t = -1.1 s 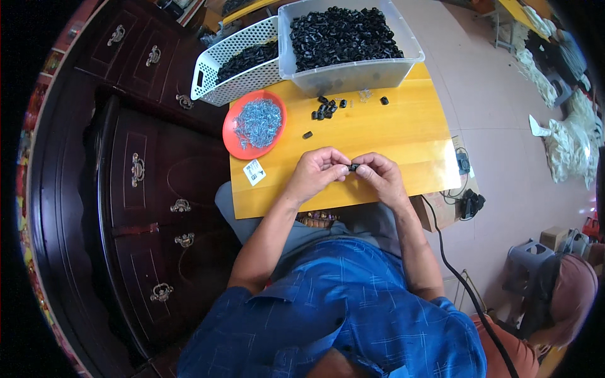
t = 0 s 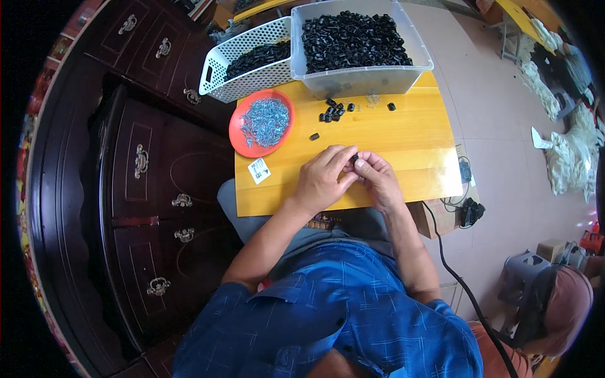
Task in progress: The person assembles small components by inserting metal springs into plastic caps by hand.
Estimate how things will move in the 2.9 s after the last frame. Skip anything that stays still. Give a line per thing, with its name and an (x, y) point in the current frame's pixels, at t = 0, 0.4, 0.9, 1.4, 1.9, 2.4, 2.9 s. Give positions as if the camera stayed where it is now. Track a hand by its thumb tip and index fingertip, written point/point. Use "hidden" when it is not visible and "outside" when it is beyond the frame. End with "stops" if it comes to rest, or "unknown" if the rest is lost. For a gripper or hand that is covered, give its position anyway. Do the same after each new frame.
small black plastic cap: (391, 107) (391, 107) (391, 107) (391, 107) (391, 107) (391, 121) (390, 138)
left hand: (354, 171)/(354, 150) (354, 170)/(353, 156) (349, 170)/(349, 159) (249, 94)/(253, 83) (298, 149)/(301, 141) (334, 116)/(334, 107) (351, 113)/(352, 105)
right hand: (359, 160)/(353, 158) (362, 160)/(351, 162) (360, 161)/(350, 165) (373, 152)/(366, 154) (396, 107)/(397, 100) (397, 125)/(396, 119) (389, 145)/(392, 136)

